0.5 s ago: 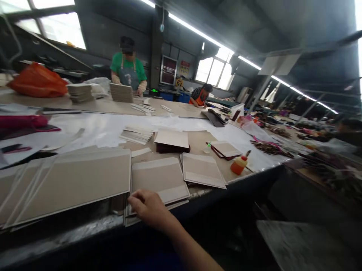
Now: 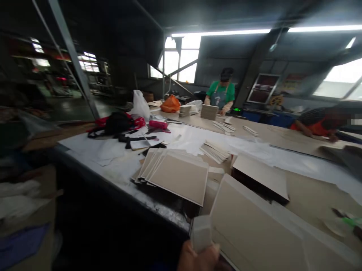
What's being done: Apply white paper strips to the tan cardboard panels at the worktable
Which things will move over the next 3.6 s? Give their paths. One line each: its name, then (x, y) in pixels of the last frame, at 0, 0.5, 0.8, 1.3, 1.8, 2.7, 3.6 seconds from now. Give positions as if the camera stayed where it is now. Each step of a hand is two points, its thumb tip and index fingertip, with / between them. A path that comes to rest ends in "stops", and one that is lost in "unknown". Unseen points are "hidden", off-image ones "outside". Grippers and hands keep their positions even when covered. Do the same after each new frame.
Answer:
bundle of white paper strips: hidden (199, 250) (193, 269) outside outside (206, 257) (202, 265)
tan panel with maroon back: (214, 205) (249, 231) (242, 225) (237, 220) stops

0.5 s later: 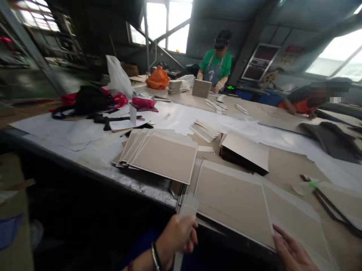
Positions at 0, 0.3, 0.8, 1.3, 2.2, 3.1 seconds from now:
bundle of white paper strips: (186, 222) (179, 240) (216, 248) (190, 246) (192, 228) (189, 234)
tan panel with maroon back: (233, 202) (228, 198) (224, 193) stops
left hand: (199, 214)/(200, 228) (196, 218)/(194, 231) (211, 270)/outside (191, 230)/(199, 224) (188, 215)/(198, 217) (185, 226)/(196, 221)
right hand: (277, 234)/(273, 224) (263, 229)/(263, 223) (223, 239)/(219, 245) (212, 202)/(223, 212) (225, 220)/(236, 220) (254, 225)/(264, 235)

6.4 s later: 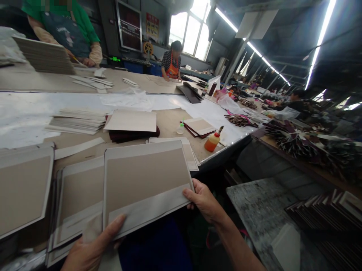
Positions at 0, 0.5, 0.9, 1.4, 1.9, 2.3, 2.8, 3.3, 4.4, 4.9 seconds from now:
bundle of white paper strips: (96, 237) (90, 254) (88, 268) (89, 269) (91, 269) (88, 264) (89, 269) (89, 268) (95, 267) (95, 263)
tan panel with maroon back: (147, 184) (130, 181) stops
single white paper strip: (152, 208) (136, 201) (135, 204) (135, 205) (134, 204) (136, 203) (136, 203) (137, 203) (133, 205) (133, 204)
left hand: (125, 213)/(121, 215) (111, 210)/(109, 210) (110, 210)/(107, 216) (109, 210)/(104, 218) (110, 211)/(105, 214) (110, 211)/(106, 218) (110, 213)/(106, 217) (108, 212)/(104, 218) (113, 212)/(106, 213) (114, 211)/(106, 219)
right hand: (183, 189)/(183, 189) (170, 183)/(166, 175) (166, 186)/(165, 189) (165, 185)/(165, 188) (164, 185)/(164, 188) (174, 180)/(172, 181) (170, 187)/(166, 181) (167, 186)/(166, 189) stops

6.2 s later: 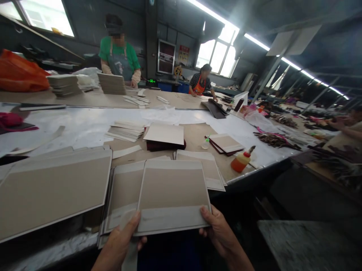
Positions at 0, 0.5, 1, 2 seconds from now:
bundle of white paper strips: (130, 256) outside outside outside
tan panel with maroon back: (173, 195) (183, 184) (194, 174) (194, 174)
single white paper strip: (173, 218) (185, 201) (197, 186) (197, 186)

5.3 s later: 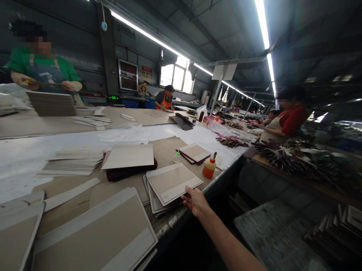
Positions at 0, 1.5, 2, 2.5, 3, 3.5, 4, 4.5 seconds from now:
bundle of white paper strips: hidden hidden hidden (139, 231) (139, 243) (152, 246) outside outside
tan panel with maroon back: (174, 181) (228, 117) (201, 140) (198, 151) stops
single white paper strip: (181, 189) (236, 131) hidden hidden hidden hidden hidden hidden
tan panel with maroon back: hidden (170, 185) (170, 185) (170, 185) (170, 185) (172, 189) (176, 196) (121, 216)
right hand: (185, 185)/(188, 188) (234, 135)/(238, 137) (212, 147)/(212, 147) (194, 196)/(189, 182) (183, 197)/(178, 193) (191, 197)/(181, 195) (192, 228)/(181, 226) (140, 245)/(124, 225)

